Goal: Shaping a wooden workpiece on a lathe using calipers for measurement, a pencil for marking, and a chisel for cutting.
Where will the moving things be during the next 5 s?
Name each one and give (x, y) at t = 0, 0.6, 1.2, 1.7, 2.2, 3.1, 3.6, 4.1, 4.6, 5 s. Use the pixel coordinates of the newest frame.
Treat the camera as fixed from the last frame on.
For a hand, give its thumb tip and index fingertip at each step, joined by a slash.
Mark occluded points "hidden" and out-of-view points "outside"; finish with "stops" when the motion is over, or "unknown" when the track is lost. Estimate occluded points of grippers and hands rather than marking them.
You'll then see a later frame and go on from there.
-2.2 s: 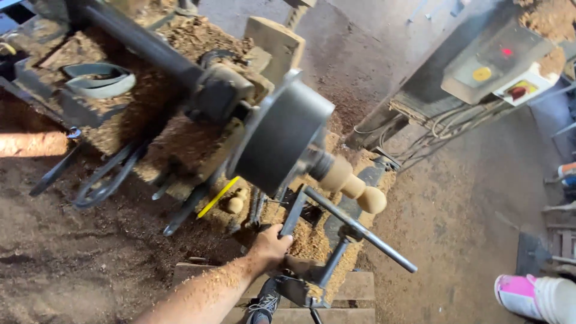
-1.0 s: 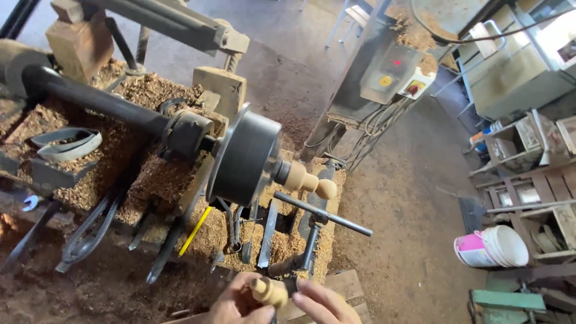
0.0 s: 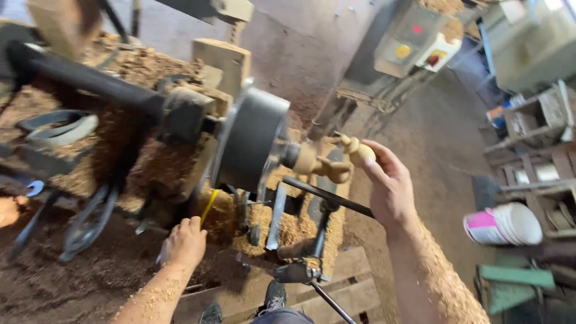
finished wooden sample knob: (358, 151) (350, 151) (344, 156) (346, 156) (348, 157) (342, 157) stops
yellow pencil: (208, 208) (203, 237) (212, 279) (216, 287) (213, 300) (219, 306) (222, 307) stops
left hand: (207, 234)/(197, 225) (213, 248)/(210, 262) (219, 299)/(206, 317) (225, 306)/(216, 319) (230, 312)/(221, 314) (236, 318)/outside stops
right hand: (362, 157)/(357, 145) (362, 150)/(348, 144) (356, 153)/(343, 148) (360, 153)/(345, 151) (360, 154)/(343, 153) (356, 154)/(340, 148) stops

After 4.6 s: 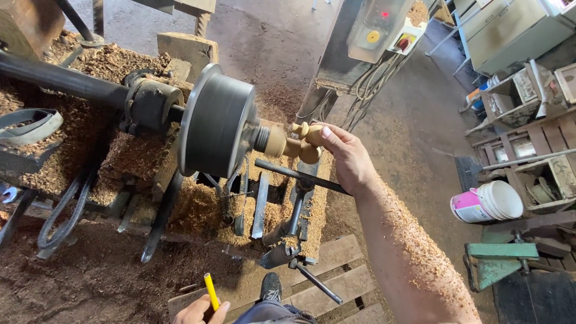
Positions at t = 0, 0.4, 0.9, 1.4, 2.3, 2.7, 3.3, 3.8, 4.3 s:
finished wooden sample knob: (311, 133) (312, 133) (312, 133) (310, 134) (355, 136) (330, 206) (313, 190) stops
yellow pencil: (212, 293) (213, 293) (214, 294) (215, 296) (218, 304) (265, 237) (284, 192) stops
left hand: (228, 304)/(219, 307) (229, 305)/(220, 308) (230, 305)/(222, 309) (231, 306)/(223, 309) (237, 288)/(239, 290) (285, 222)/(284, 202) (294, 178)/(294, 164) (295, 174)/(295, 159) (295, 174)/(295, 159)
right hand: (321, 128)/(309, 127) (322, 129)/(309, 126) (323, 129)/(310, 128) (321, 129)/(308, 128) (357, 133)/(363, 135) (313, 208)/(305, 180) (302, 190)/(297, 164) stops

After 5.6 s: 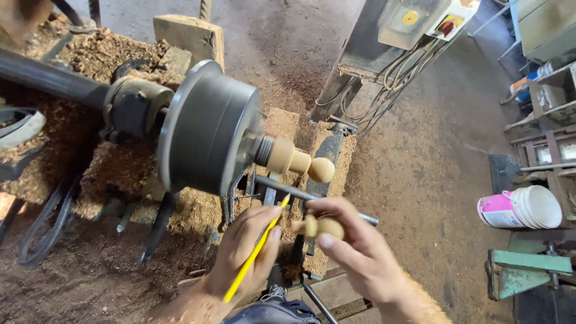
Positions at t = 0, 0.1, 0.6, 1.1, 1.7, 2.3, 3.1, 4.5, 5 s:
finished wooden sample knob: (320, 227) (333, 226) (330, 149) (323, 147) (319, 150) stops
yellow pencil: (256, 249) (240, 279) (195, 308) (178, 323) outside stops
left hand: (277, 230)/(278, 210) (264, 253)/(267, 238) (198, 310)/(203, 293) outside/(185, 304) outside/(190, 312) outside/(190, 314) stops
right hand: (319, 237)/(309, 203) (333, 241)/(328, 200) (330, 156)/(333, 133) (332, 146)/(332, 135) (331, 146)/(329, 137) (328, 147)/(327, 137) stops

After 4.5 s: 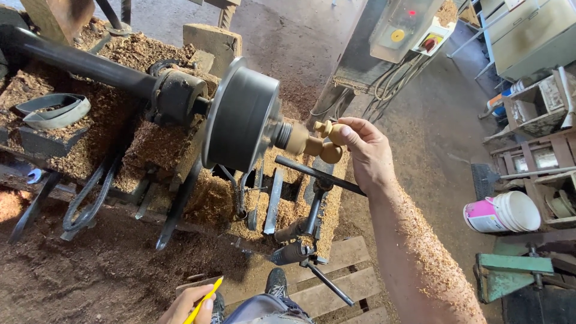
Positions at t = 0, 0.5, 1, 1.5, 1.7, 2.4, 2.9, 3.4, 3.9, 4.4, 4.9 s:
yellow pencil: (203, 302) (203, 302) (203, 302) (203, 302) (203, 302) (202, 303) (201, 302) (202, 301) (203, 301) (209, 295) (283, 228)
left hand: (209, 297)/(214, 286) (209, 298)/(215, 287) (209, 297)/(215, 287) (209, 297)/(216, 288) (209, 297)/(215, 287) (208, 299)/(214, 288) (209, 298)/(213, 285) (207, 297)/(214, 287) (208, 296)/(214, 287) (216, 295)/(222, 286) (298, 218)/(298, 200)

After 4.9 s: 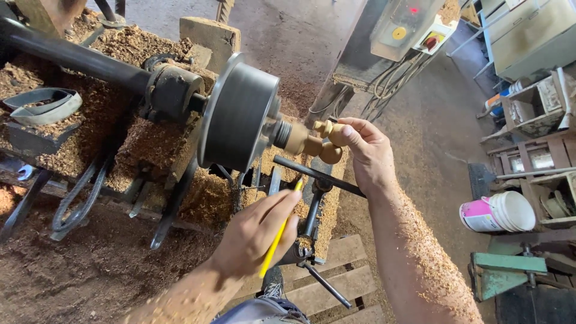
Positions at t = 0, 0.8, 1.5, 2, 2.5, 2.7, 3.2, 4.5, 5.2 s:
yellow pencil: (280, 229) (302, 197) (304, 195) (303, 195) (306, 191) (307, 191) (307, 189) (308, 190) (305, 198)
left hand: (295, 219)/(296, 200) (316, 192)/(321, 167) (318, 189)/(322, 166) (317, 189)/(322, 164) (317, 185)/(324, 162) (318, 186)/(324, 162) (318, 183)/(324, 161) (318, 183)/(323, 160) (315, 192)/(323, 172)

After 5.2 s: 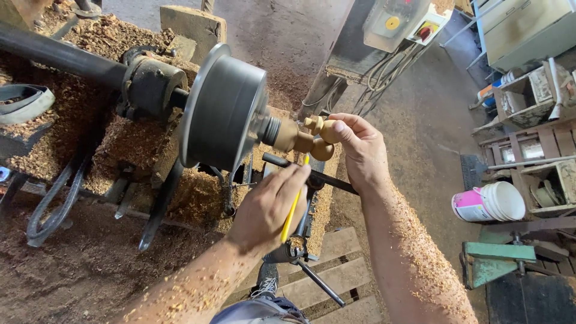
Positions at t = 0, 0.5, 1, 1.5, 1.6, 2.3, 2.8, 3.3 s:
finished wooden sample knob: (324, 129) (370, 125) (195, 313) (216, 298) (212, 272) (199, 187) stops
yellow pencil: (294, 200) (191, 302) (182, 296) (172, 289) (171, 264) (188, 189) (189, 249) (192, 314)
left hand: (305, 193)/(313, 172) (202, 297)/(209, 285) unknown
right hand: (335, 121)/(332, 114) (384, 124)/(374, 121) outside/(192, 309) (215, 312)/(212, 278) (227, 311)/(224, 271) (290, 288)/(275, 282) (260, 301)/(251, 283) (217, 301)/(212, 303)

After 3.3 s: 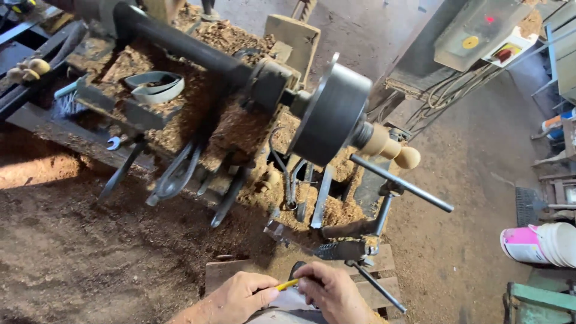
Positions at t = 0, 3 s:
flat steel chisel: (321, 197) (321, 237)
yellow pencil: (285, 285) (346, 191)
left hand: (278, 291)/(283, 299) (320, 260)/(315, 224)
right hand: (301, 281)/(295, 281) (345, 292)/(340, 265)

